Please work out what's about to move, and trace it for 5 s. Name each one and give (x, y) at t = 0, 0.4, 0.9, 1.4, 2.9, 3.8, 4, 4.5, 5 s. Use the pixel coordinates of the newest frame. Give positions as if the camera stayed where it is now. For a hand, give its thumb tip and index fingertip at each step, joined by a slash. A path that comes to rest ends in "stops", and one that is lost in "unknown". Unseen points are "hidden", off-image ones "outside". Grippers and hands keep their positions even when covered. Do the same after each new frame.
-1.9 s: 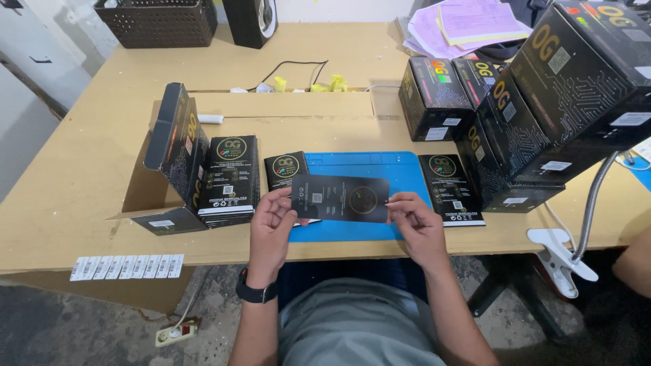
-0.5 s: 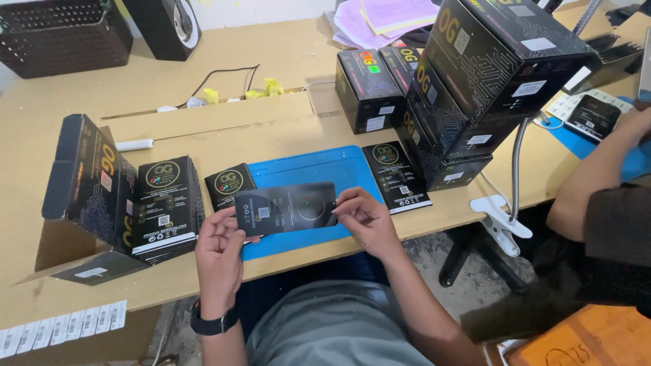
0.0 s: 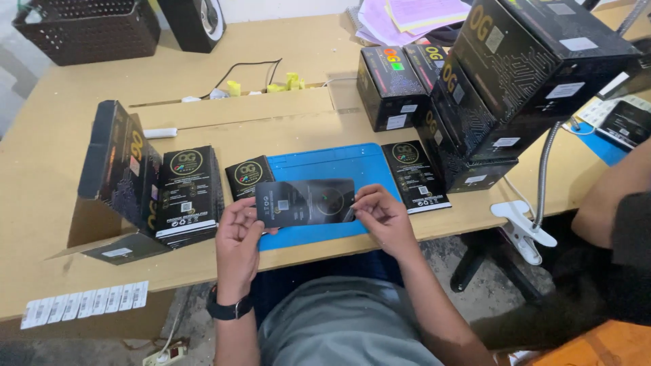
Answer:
phone screen with black printed film and orange flex cable: (305, 202) (308, 211) (311, 220) (314, 220) (326, 232) (323, 226) (303, 200) (298, 192) (315, 205)
left hand: (262, 225)/(254, 201) (269, 238)/(270, 201) (265, 225)/(272, 215) (271, 223)/(278, 222) (280, 231)/(287, 233) (276, 226)/(284, 225) (262, 218)/(268, 210) (281, 230)/(271, 212) (289, 235)/(287, 220)
right hand: (354, 212)/(353, 208) (358, 211)/(357, 210) (359, 210)/(360, 212) (364, 207)/(366, 212) (370, 200)/(375, 202) (376, 207)/(380, 212) (370, 201)/(375, 204) (342, 231)/(330, 213) (335, 239)/(323, 208)

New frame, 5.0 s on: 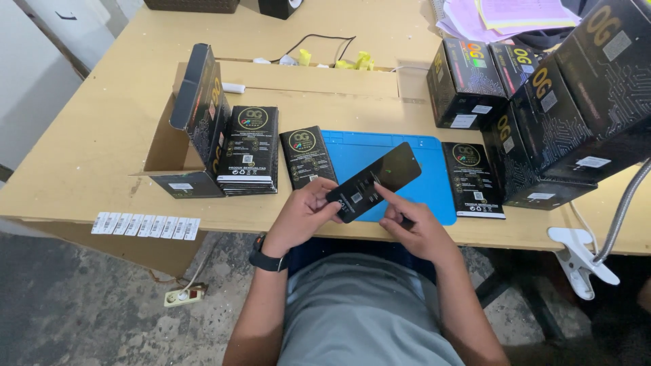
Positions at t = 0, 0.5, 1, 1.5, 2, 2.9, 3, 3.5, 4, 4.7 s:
phone screen with black printed film and orange flex cable: (373, 182) (370, 179) (362, 173) (361, 172) (370, 175) (403, 179) (411, 178) (377, 164) (341, 165) (341, 167)
left hand: (341, 206)/(342, 191) (337, 206)/(337, 188) (332, 202)/(329, 184) (332, 201)/(328, 183) (336, 208)/(333, 189) (389, 226)/(386, 178) (401, 223)/(395, 175) (366, 195)/(374, 164) (345, 206)/(348, 171) (328, 218)/(340, 164)
right hand: (383, 221)/(378, 187) (398, 204)/(403, 172) (405, 200)/(413, 168) (399, 205)/(394, 199) (395, 204)/(387, 203) (407, 198)/(400, 200) (408, 199)/(401, 202) (414, 212)/(404, 190) (291, 263)/(274, 256) (184, 254)/(177, 241)

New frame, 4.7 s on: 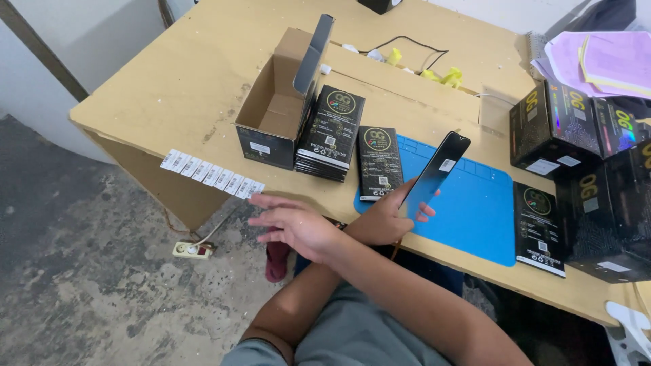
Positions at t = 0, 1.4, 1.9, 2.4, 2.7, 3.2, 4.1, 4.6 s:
phone screen with black printed film and orange flex cable: (433, 177) (449, 187) (453, 188) (452, 187) (453, 188) (451, 186) (453, 189) (439, 184)
small white barcode sticker: (255, 191) (435, 186) (436, 187) (435, 186) (436, 187) (434, 184) (430, 185) (418, 179)
left hand: (404, 222)/(432, 173) (419, 228)/(453, 195) (424, 226)/(460, 198) (422, 225)/(458, 194) (424, 225)/(460, 196) (424, 225)/(458, 196) (427, 236)/(459, 202) (411, 227)/(442, 195)
right hand: (261, 214)/(249, 199) (445, 183)/(462, 196) (446, 182)/(464, 195) (445, 183)/(463, 194) (445, 182)/(465, 193) (442, 181)/(465, 192) (434, 183)/(506, 161) (441, 185)/(500, 160)

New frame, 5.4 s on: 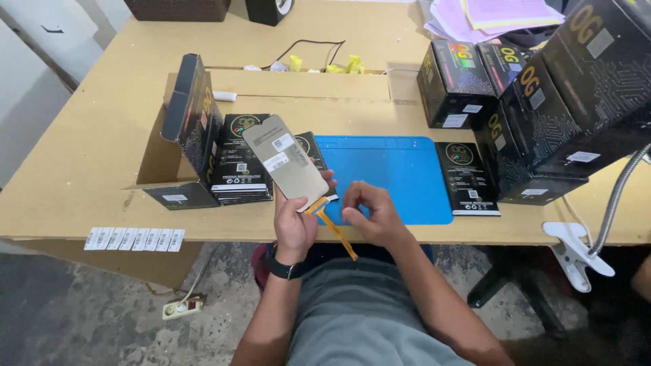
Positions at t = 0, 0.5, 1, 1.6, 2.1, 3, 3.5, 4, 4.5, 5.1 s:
phone screen with black printed film and orange flex cable: (286, 163) (282, 162) (296, 160) (307, 159) (364, 160) (420, 160) (454, 165) (448, 163) (415, 165) hidden
black OG packaging sleeve: (314, 158) (314, 158) (314, 158) (314, 158) (314, 158) (326, 175) (353, 193) (360, 202) (357, 195) (344, 177)
small white barcode sticker: (276, 162) (273, 162) (287, 160) (304, 165) hidden hidden hidden hidden hidden hidden
left hand: (308, 200)/(291, 158) (305, 194)/(286, 159) (314, 195)/(300, 158) (330, 200)/(305, 162) (361, 211)/(339, 153) (349, 201)/(321, 163) (348, 221)/(345, 164) (353, 230)/(360, 176) (353, 225)/(354, 173) (359, 211)/(324, 155)
right hand: (340, 211)/(349, 212) (366, 191)/(345, 194) (373, 190)/(346, 187) (344, 202)/(336, 170) (360, 184)/(356, 165) (414, 180)/(416, 167) (441, 187)/(456, 165) (429, 184)/(448, 162) (411, 192)/(417, 168) (386, 223)/(384, 183)

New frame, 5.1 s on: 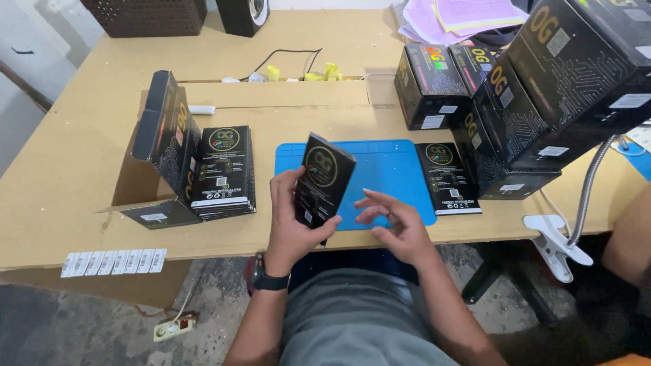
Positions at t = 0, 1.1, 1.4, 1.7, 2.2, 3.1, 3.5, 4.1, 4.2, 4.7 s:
black OG packaging sleeve: (321, 187) (463, 174) (448, 172) stops
left hand: (341, 219)/(303, 165) (448, 242)/(444, 194) (448, 242)/(443, 195) (449, 244)/(443, 196) (450, 248)/(444, 195) (448, 247)/(443, 193) (448, 248)/(443, 194) (444, 249)/(445, 201) (419, 248)/(418, 198) (244, 215)/(215, 184)
right hand: (369, 230)/(365, 190) (457, 200)/(471, 190) (457, 199)/(469, 189) (458, 198)/(468, 188) (457, 197)/(467, 187) (458, 198)/(468, 188) (457, 198)/(468, 188) (471, 203)/(470, 194) (463, 210)/(460, 212) (378, 220)/(374, 219)

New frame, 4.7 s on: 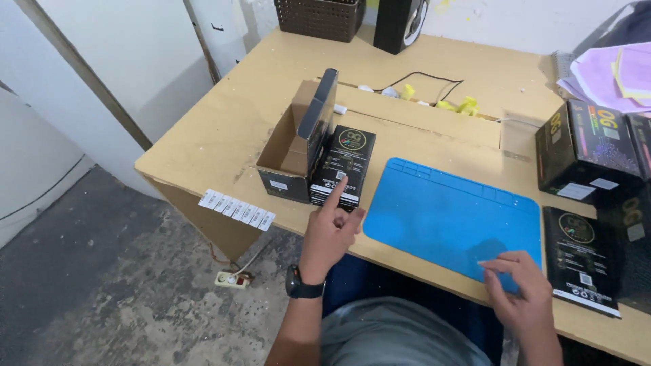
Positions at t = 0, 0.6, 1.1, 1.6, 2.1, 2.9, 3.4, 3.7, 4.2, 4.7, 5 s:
black OG packaging sleeve: (344, 164) (350, 191) (439, 218) (442, 240) (446, 247) (421, 205) (416, 175) (397, 182) (404, 189) (412, 197) (413, 200)
phone screen with silver back and orange flex cable: hidden hidden hidden hidden hidden (527, 241) (555, 225) (545, 225) (538, 228) (531, 231) (499, 259)
left hand: (364, 212)/(344, 176) (339, 211)/(342, 211) (413, 235)/(423, 224) (410, 243)/(421, 251) (410, 243)/(423, 252) (384, 215)/(395, 202) (394, 214)/(396, 185) (402, 217)/(404, 199) (409, 224)/(417, 210) (410, 236)/(421, 224) (422, 238)/(440, 228)
right hand: (486, 269)/(481, 265) (484, 264)/(483, 253) (518, 262)/(525, 254) (512, 259)/(510, 252) (491, 274)/(488, 275) (563, 265)/(562, 251) (585, 263)/(596, 245) (577, 263)/(587, 245) (573, 263)/(581, 244) (572, 263)/(576, 244) (552, 267)/(550, 253)

